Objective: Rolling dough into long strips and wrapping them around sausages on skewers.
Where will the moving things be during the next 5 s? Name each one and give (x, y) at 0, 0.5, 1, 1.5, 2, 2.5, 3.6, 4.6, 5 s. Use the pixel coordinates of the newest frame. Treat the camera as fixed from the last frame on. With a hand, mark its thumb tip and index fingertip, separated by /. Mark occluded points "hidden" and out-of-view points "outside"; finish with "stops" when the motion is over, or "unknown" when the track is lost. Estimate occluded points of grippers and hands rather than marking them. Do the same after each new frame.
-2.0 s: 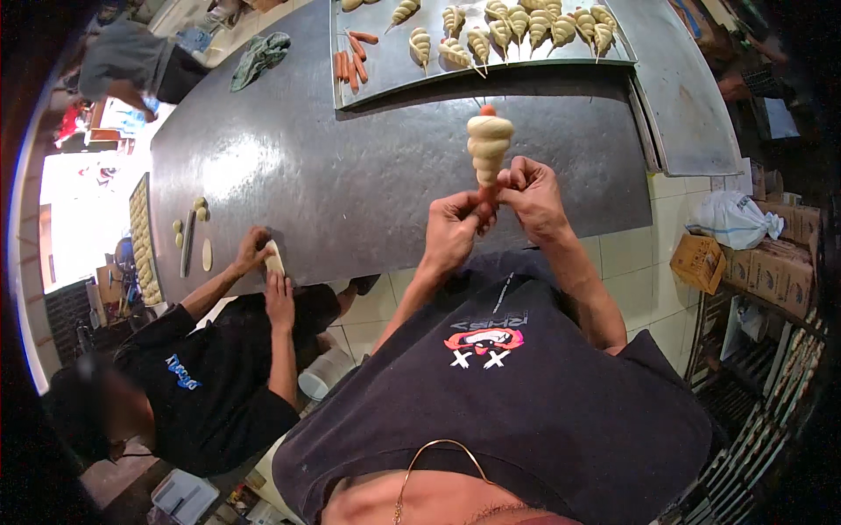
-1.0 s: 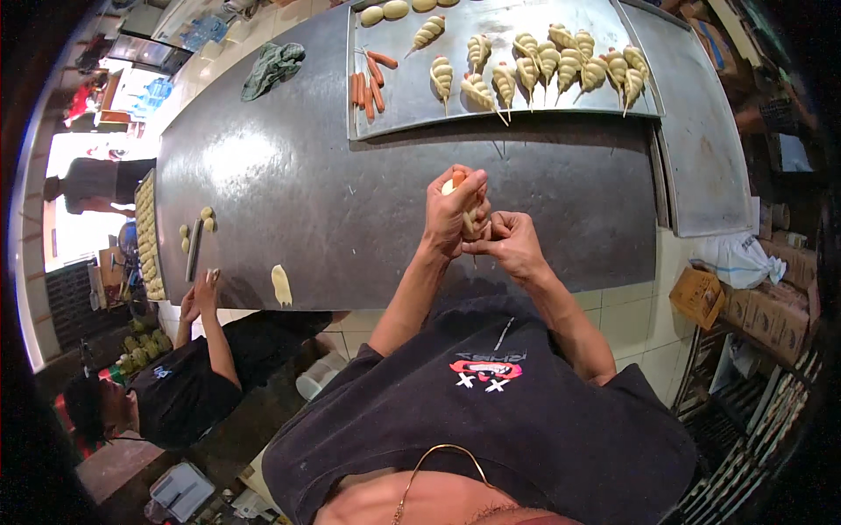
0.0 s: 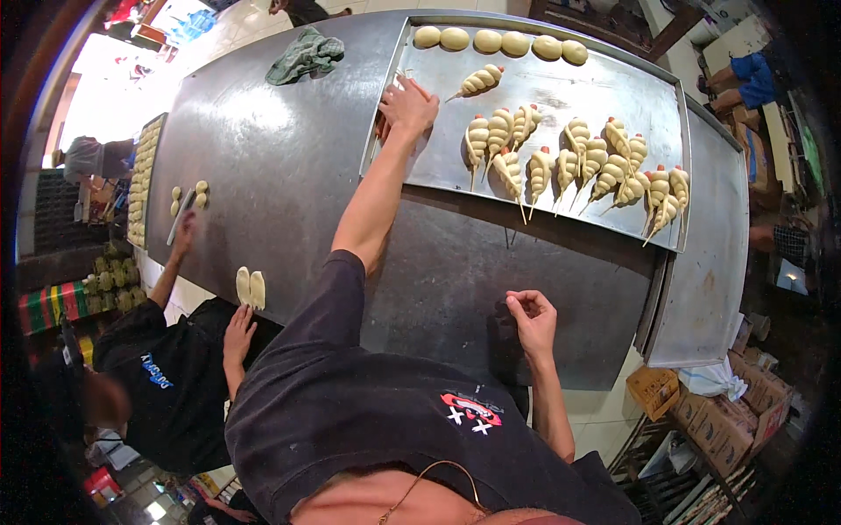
bunch of skewered sausages: (385, 126) (411, 110) (416, 242) (415, 281) (403, 284) stops
skewered sausage: hidden hidden (441, 208) (434, 246) stops
piece of pale dough: (574, 52) (574, 52) (574, 52) (573, 51) (572, 50) (581, 67) (506, 321) (533, 355) (538, 335)
round dough ball: (547, 47) (547, 47) (547, 47) (547, 47) (547, 47) (576, 56) (494, 293) (454, 259) (454, 259)
left hand: (437, 95)/(402, 78) (429, 109)/(408, 98) (431, 232)/(419, 227) (413, 260)/(393, 239) (367, 255)/(364, 254) (366, 261)/(363, 257) (495, 293)/(506, 286) (484, 334)/(487, 314) (542, 336)/(544, 299)
right hand: (510, 298)/(513, 297) (508, 302)/(510, 300) (518, 311)/(519, 310) (485, 297)/(489, 293) (544, 79)/(554, 53) (587, 49)/(598, 56) (513, 319)/(521, 303) (495, 338)/(535, 307) (524, 314)/(549, 285)

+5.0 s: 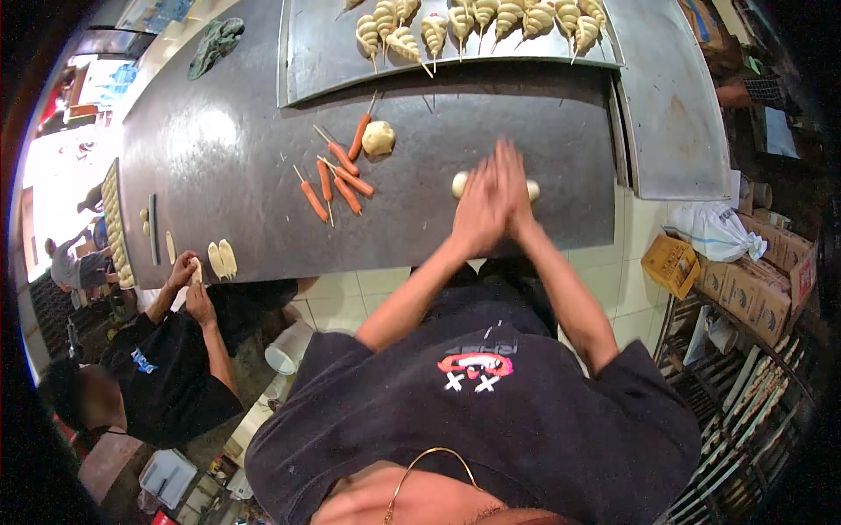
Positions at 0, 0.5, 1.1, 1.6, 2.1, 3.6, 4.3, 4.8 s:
skewered sausage: (359, 136) (359, 136) (359, 136) (359, 136) (359, 136) (424, 221) (424, 188) (452, 174)
piece of pale dough: (495, 188) (485, 168) (497, 164) (506, 155) (499, 217) (508, 209) (507, 226) (523, 219)
left hand: (506, 194)/(495, 157) (478, 166)/(456, 125) (463, 159)/(428, 117) (447, 153)/(407, 117) (456, 226)/(417, 191) (395, 242)/(411, 227) (429, 215)/(441, 211) (444, 200)/(452, 208)
right hand: (480, 179)/(497, 143) (485, 156)/(519, 115) (516, 142)/(554, 104) (537, 117)/(575, 87) (548, 206)/(586, 165) (456, 207)/(452, 198) (456, 211)/(457, 203) (466, 210)/(467, 201)

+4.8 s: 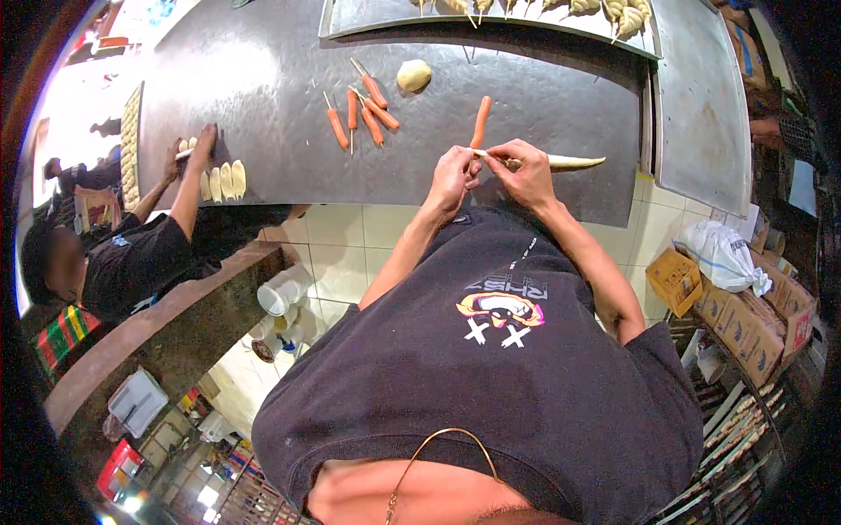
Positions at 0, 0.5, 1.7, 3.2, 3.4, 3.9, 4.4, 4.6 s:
skewered sausage: (481, 122) (532, 161) (532, 163) (436, 94) (417, 93) (423, 76) (436, 60) (519, 96)
piece of pale dough: (547, 160) (538, 115) (526, 153) (437, 93) (422, 89) (422, 76) (440, 57) (518, 97)
left hand: (468, 147)/(474, 157) (494, 165)/(490, 174) (495, 174)/(493, 184) (414, 128)/(423, 139) (398, 125)/(415, 139) (408, 111)/(419, 116) (431, 117)/(434, 122) (495, 143)/(497, 152)
right hand: (489, 159)/(491, 151) (540, 124)/(547, 121) (526, 158)/(533, 159) (489, 120)/(486, 109) (466, 105)/(464, 93) (442, 101)/(442, 93) (495, 103)/(496, 99) (521, 114)/(519, 104)

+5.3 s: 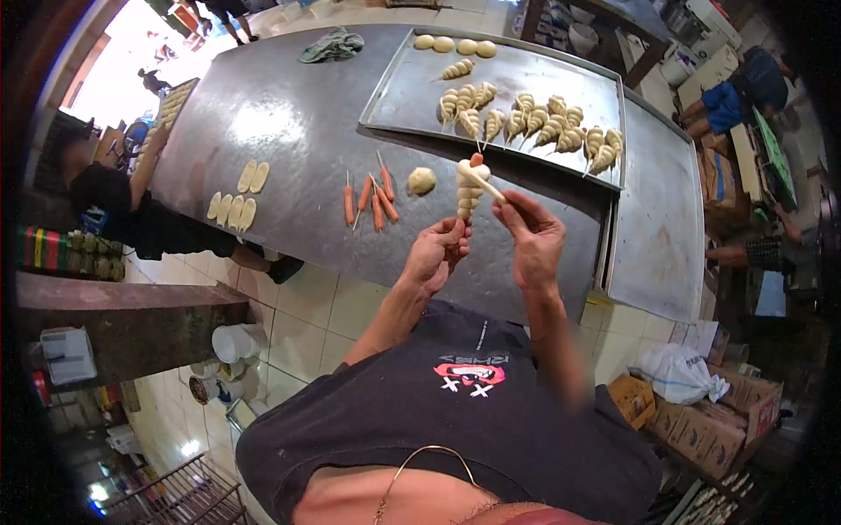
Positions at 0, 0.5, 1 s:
skewered sausage: (470, 186) (490, 197) (512, 189)
piece of pale dough: (470, 184) (492, 195) (511, 191)
left hand: (458, 218)/(468, 221) (487, 235)/(491, 235) (501, 238)/(505, 231)
right hand: (508, 204)/(507, 191) (557, 203)/(556, 198) (507, 226)/(510, 220)

